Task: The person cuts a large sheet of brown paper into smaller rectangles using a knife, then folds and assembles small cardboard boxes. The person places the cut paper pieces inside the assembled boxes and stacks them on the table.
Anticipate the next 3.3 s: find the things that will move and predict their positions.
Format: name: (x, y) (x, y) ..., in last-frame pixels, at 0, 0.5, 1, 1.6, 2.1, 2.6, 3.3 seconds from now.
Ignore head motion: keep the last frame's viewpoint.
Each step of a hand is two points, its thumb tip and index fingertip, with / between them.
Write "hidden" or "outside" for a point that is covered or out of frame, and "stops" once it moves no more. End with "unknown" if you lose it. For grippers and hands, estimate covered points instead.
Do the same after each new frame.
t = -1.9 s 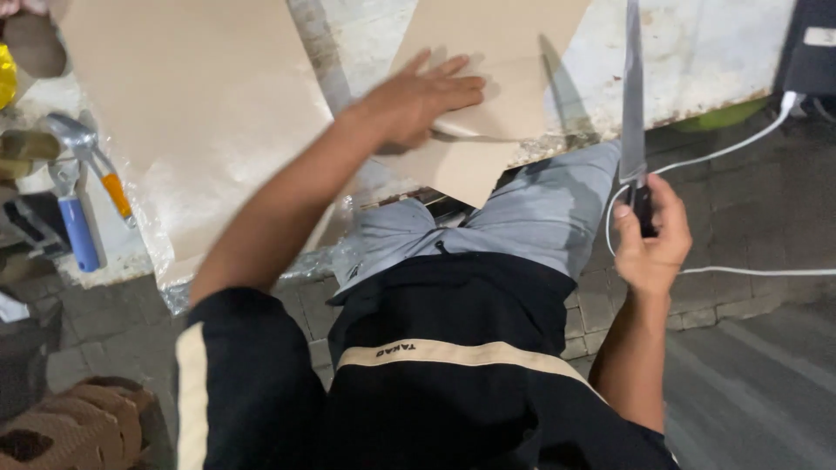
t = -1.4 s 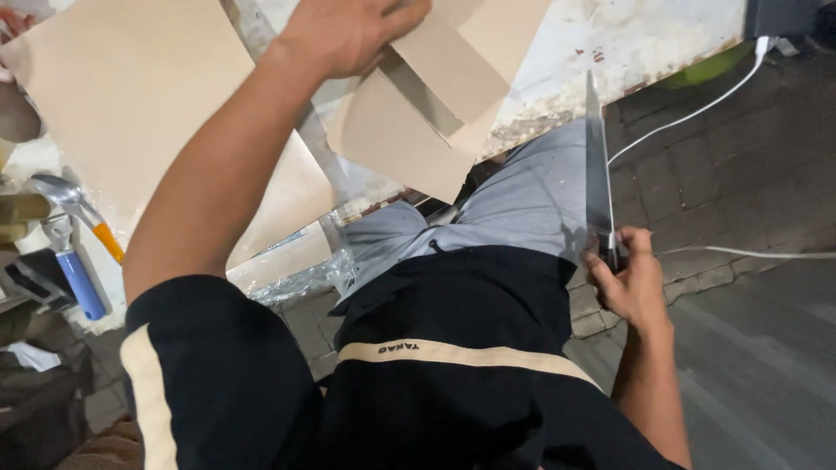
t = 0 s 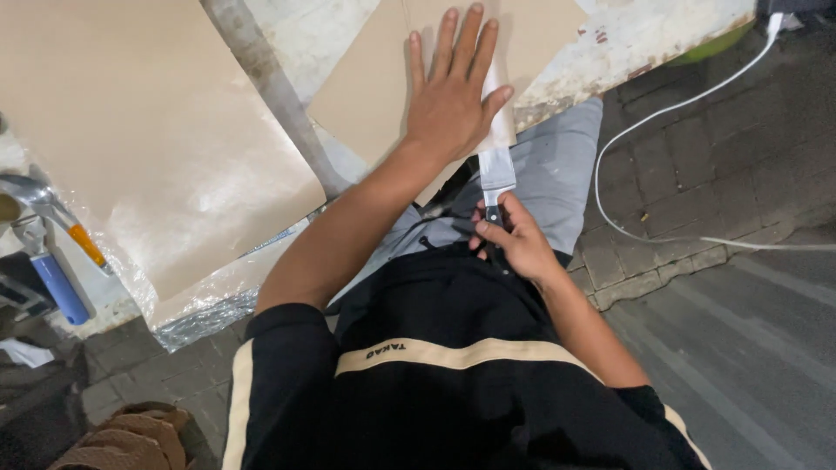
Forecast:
black-handled kitchen knife: (494, 154) (506, 143) (511, 143) (508, 138) (580, 137) (536, 158) (521, 97)
left hand: (511, 86)/(495, 23) (512, 85)/(484, 19) (515, 101)/(493, 31) (523, 90)/(502, 17) (512, 84)/(499, 19) (496, 62)/(499, 10) (511, 74)/(508, 12)
right hand: (478, 223)/(481, 209) (490, 202)/(488, 192) (492, 207)/(492, 197) (479, 199)/(480, 191) (539, 211)/(542, 202) (519, 228)/(516, 221) (497, 173)/(502, 171)

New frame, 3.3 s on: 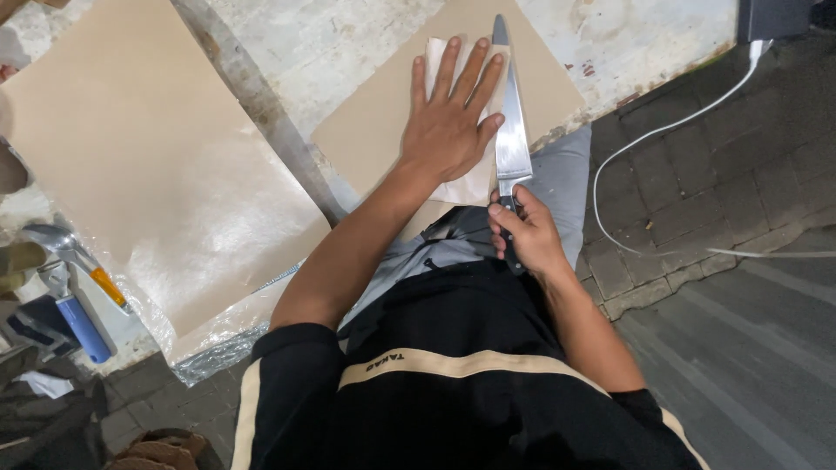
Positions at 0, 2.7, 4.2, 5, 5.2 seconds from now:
black-handled kitchen knife: (512, 144) outside stops
small brown paper rectangle: (464, 124) (364, 123) stops
small lidded cardboard box: hidden outside (396, 100) stops
left hand: (503, 114)/(497, 58) (340, 128)/(271, 22) unknown
right hand: (495, 204)/(500, 202) outside unknown

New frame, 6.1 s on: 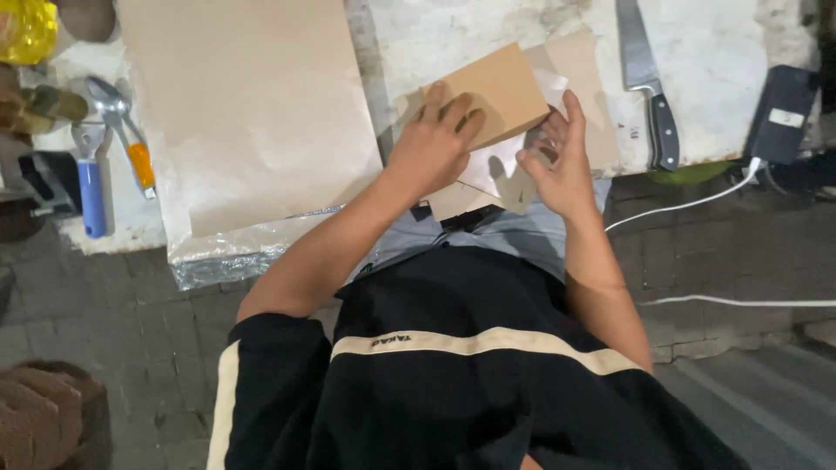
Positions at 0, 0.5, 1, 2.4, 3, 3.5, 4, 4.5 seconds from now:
small brown paper rectangle: (507, 154) (507, 154) (509, 123) (469, 27) (443, 86) (439, 84) (438, 93) (437, 86)
small lidded cardboard box: (486, 98) (467, 77) (435, 48) outside outside outside outside (388, 12)
left hand: (460, 146)/(479, 108) outside outside (407, 56)/(383, 24) (399, 109)/(375, 87) (447, 136)/(415, 115) (438, 162)/(403, 123) (361, 36)/outside
right hand: (522, 148)/(569, 92) (510, 143)/(533, 103) (503, 179)/(496, 168) outside (482, 80)/outside (482, 81)/(478, 66) (475, 91)/(476, 76) (473, 111)/(512, 49)

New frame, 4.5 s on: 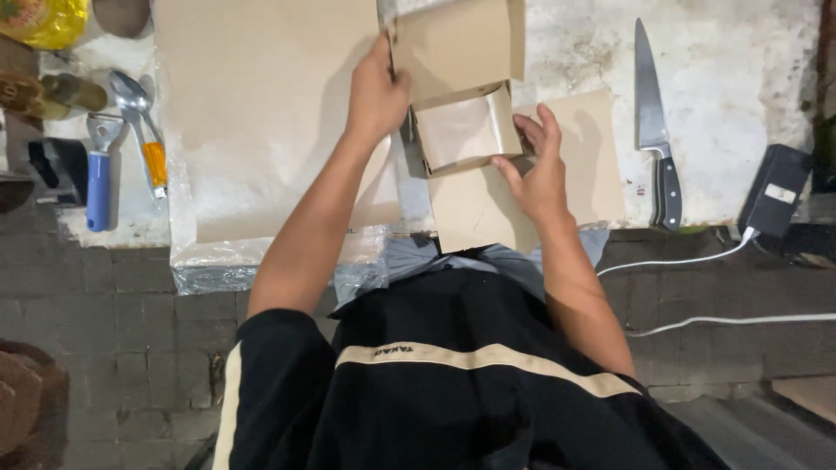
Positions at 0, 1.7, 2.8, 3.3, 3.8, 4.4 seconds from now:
left hand: (396, 75)/(402, 30) (437, 222)/(437, 188) (486, 251)/(505, 217) (501, 229)/(510, 213) (503, 233)/(512, 206) (524, 125)/(526, 80)
right hand: (495, 158)/(541, 108) outside (658, 45)/(706, 25) unknown

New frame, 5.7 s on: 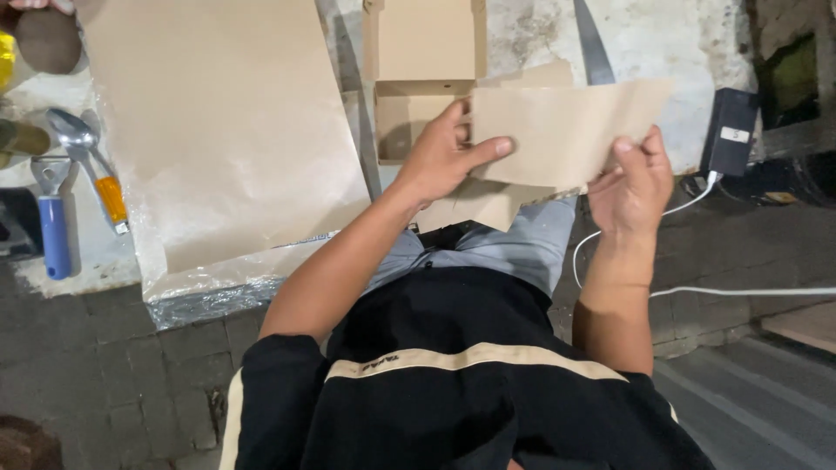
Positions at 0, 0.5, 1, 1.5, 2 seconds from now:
small brown paper rectangle: (564, 133) (439, 118) (434, 128) (424, 127) (426, 127)
left hand: (497, 143)/(474, 103) (389, 128)/(361, 88) (417, 167)/(387, 151) (410, 180)/(388, 150) (374, 29)/(337, 10)
right hand: (618, 138)/(629, 125) (473, 132)/(494, 105) (480, 137)/(466, 122) (458, 139)/(461, 120) (449, 172)/(469, 115)

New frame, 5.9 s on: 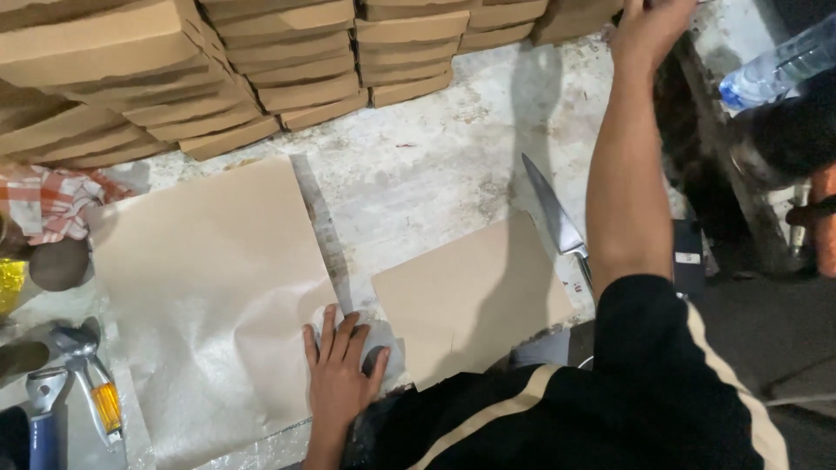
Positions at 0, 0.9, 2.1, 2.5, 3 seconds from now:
small brown paper rectangle: hidden hidden (486, 337) (524, 340) (516, 333)
small lidded cardboard box: hidden (450, 293) (429, 242) (423, 245) (444, 292)
left hand: (386, 351)/(369, 329) (432, 349)/(435, 302) (388, 220)/(346, 195) (429, 339)/(432, 331) (449, 382)/(423, 311)

